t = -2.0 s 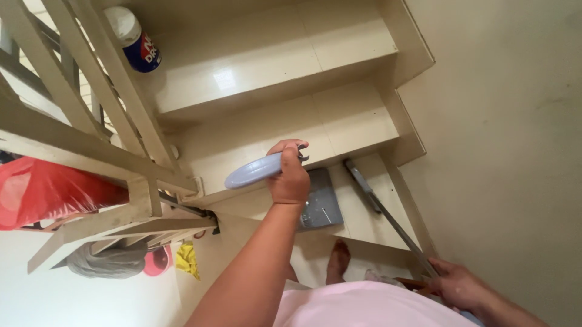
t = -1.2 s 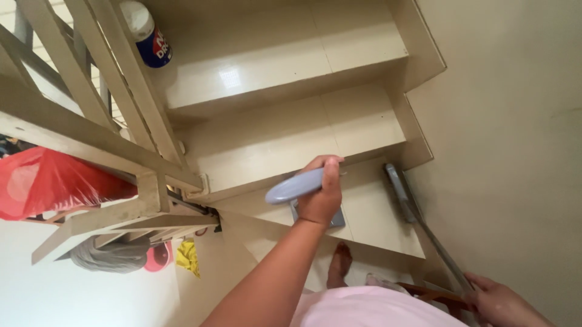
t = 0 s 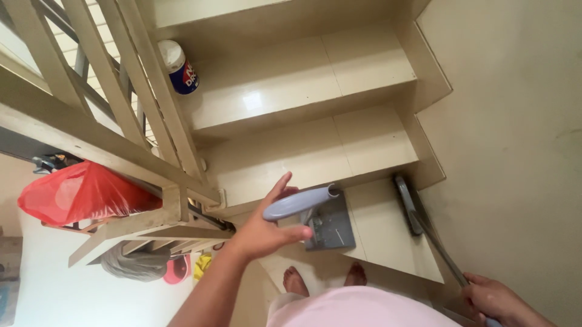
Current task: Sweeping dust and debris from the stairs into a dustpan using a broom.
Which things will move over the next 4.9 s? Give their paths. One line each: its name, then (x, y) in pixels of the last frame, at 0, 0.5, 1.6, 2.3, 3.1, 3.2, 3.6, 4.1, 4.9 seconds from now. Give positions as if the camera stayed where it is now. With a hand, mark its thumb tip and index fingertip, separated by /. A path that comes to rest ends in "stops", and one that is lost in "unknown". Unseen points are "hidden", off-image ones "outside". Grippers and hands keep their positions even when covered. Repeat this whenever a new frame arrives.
grey long-handled dustpan: (327, 223) (320, 228) (311, 234) (317, 233) (322, 227) (323, 228) stops
grey broom with metal handle: (435, 243) (435, 246) (431, 241) (432, 245) (410, 239) (403, 245) (378, 255) (394, 253) (404, 256)
left hand: (309, 231)/(289, 173) (296, 214)/(297, 207) (282, 211)/(279, 176) (305, 208)/(300, 195) (316, 194)/(308, 188) (316, 195)/(310, 188) (320, 197)/(312, 189) (320, 195)/(313, 188) (310, 197)/(309, 191)
right hand: (465, 294)/(466, 277) (464, 299)/(465, 280) (459, 292)/(457, 278) (444, 276)/(443, 269) (410, 259)/(412, 261) (410, 266)/(407, 266) (398, 287)/(386, 272) (441, 310)/(436, 286) (420, 289)/(418, 280)

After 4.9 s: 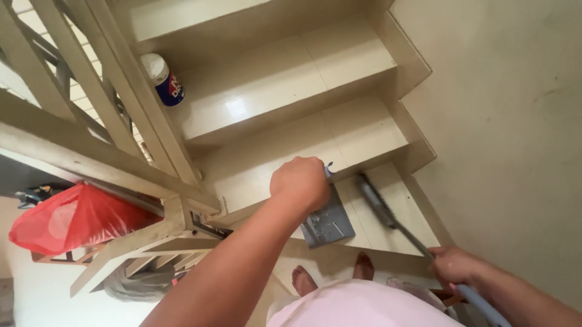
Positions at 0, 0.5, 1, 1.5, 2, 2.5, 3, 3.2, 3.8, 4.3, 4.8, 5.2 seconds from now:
grey long-handled dustpan: (328, 223) (324, 226) (331, 224) (328, 225) (336, 220) (342, 215) (344, 217) (344, 215) (347, 218) (345, 221) (358, 214) (357, 220)
grey broom with metal handle: (411, 239) (386, 246) (437, 243) (386, 247) (464, 260) (417, 255) (399, 252) (434, 252) (418, 252) (394, 250) (436, 228) (408, 248)
left hand: (314, 191)/(312, 186) (313, 191)/(313, 186) (317, 192)/(317, 188) (319, 190)/(319, 185) (324, 189)/(324, 186) (337, 189)/(332, 184) (331, 190)/(328, 186) (333, 190)/(332, 186) (337, 193)/(339, 185) (333, 191)/(333, 188) stops
right hand: (432, 267)/(428, 260) (440, 288)/(430, 267) (468, 282)/(466, 276) (437, 292)/(428, 268) (498, 308)/(493, 299) (442, 294)/(434, 280) (440, 304)/(430, 285) (473, 312)/(470, 295) (435, 283)/(433, 267) (441, 301)/(428, 278) (449, 253)/(446, 249) (443, 286)/(427, 262)

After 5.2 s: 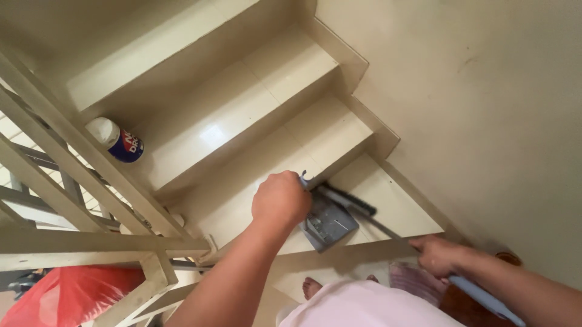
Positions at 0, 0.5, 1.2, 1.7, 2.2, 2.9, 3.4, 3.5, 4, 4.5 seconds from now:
grey long-handled dustpan: (327, 222) (321, 226) (268, 266) (231, 290) (196, 302) (181, 314) (170, 315) (170, 315) (147, 323) outside
grey broom with metal handle: (389, 233) (415, 229) (358, 244) (327, 259) (365, 246) (306, 264) (335, 241) (322, 248) (271, 268) (284, 247)
left hand: (299, 195)/(295, 194) (292, 203)/(285, 199) (229, 253)/(223, 249) (191, 269)/(191, 263) (153, 294)/(158, 280) (138, 296)/(143, 285) (124, 307)/(127, 294) (123, 306)/(124, 294) (95, 318)/(94, 308) outside/(84, 325)
right hand: (427, 263)/(409, 243) (460, 271)/(452, 246) (399, 277)/(385, 253) (388, 294)/(373, 269) (402, 278)/(396, 261) (356, 287)/(344, 266) (376, 271)/(369, 260) (362, 272)/(349, 263) (311, 285)/(298, 272) (339, 259)/(329, 244)

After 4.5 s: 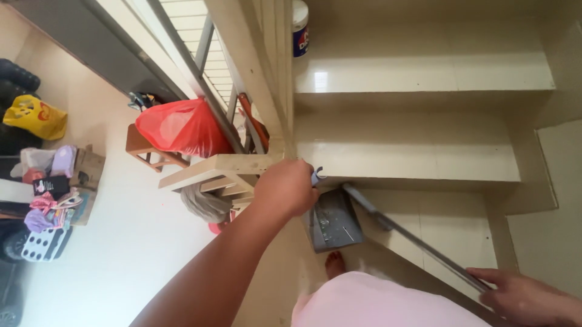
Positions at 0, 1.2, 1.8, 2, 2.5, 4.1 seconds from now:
grey long-handled dustpan: (332, 221) (321, 220) (324, 244) (327, 249) (331, 232) (290, 232)
grey broom with metal handle: (421, 244) (400, 220) (377, 207) (407, 221) (454, 250) (394, 215)
left hand: (309, 193)/(307, 185) (288, 208)/(283, 200) (272, 236)/(264, 233) (271, 239)/(261, 236) (266, 232)/(261, 225) (205, 253)/(199, 249)
right hand: (484, 300)/(469, 277) (447, 247)/(422, 226) (429, 228)/(401, 212) (464, 243)/(439, 227) (534, 287)/(509, 275) (443, 223)/(438, 217)

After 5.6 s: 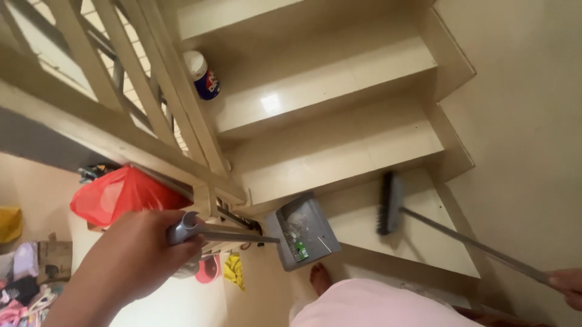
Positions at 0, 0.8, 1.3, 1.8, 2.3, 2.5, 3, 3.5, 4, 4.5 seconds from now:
grey long-handled dustpan: (300, 233) (365, 218) (391, 201) (402, 193) (413, 193) (418, 192) (414, 183) (407, 183) (407, 180) (414, 181)
grey broom with metal handle: (455, 234) (477, 253) (481, 290) (515, 299) (502, 297) (495, 296) (509, 287) (448, 272) (454, 256) (474, 275)
left hand: (196, 247)/(187, 245) (282, 204)/(272, 196) (322, 172)/(309, 169) (358, 156)/(348, 154) (387, 155)/(377, 149) (391, 155)/(383, 148) (397, 148)/(392, 143) (396, 145)/(393, 141) (399, 146)/(395, 142) (398, 150)/(396, 146)
right hand: (539, 283)/(536, 290) (547, 301)/(541, 304) outside outside outside outside outside (454, 308)/(454, 309) (485, 312)/(471, 296) (488, 312)/(480, 304)

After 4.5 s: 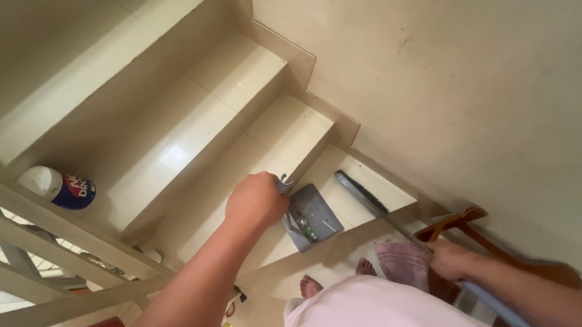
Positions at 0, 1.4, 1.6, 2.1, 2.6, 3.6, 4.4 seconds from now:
grey long-handled dustpan: (311, 217) (304, 226) (300, 223) (299, 215) (309, 221) (319, 216) (302, 228)
grey broom with metal handle: (406, 233) (376, 246) (390, 238) (403, 229) (410, 218) (401, 208) (422, 184)
left hand: (280, 199)/(277, 193) (278, 202)/(277, 194) (278, 204)/(275, 195) (278, 197)/(274, 187) (280, 203)/(272, 191) (274, 196)/(266, 192) (253, 166)/(247, 163)
right hand: (432, 259)/(424, 253) (421, 289)/(413, 274) (448, 287)/(439, 267) (469, 277)/(455, 249) (475, 256)/(460, 232) (480, 254)/(464, 233) (521, 229)/(506, 209)

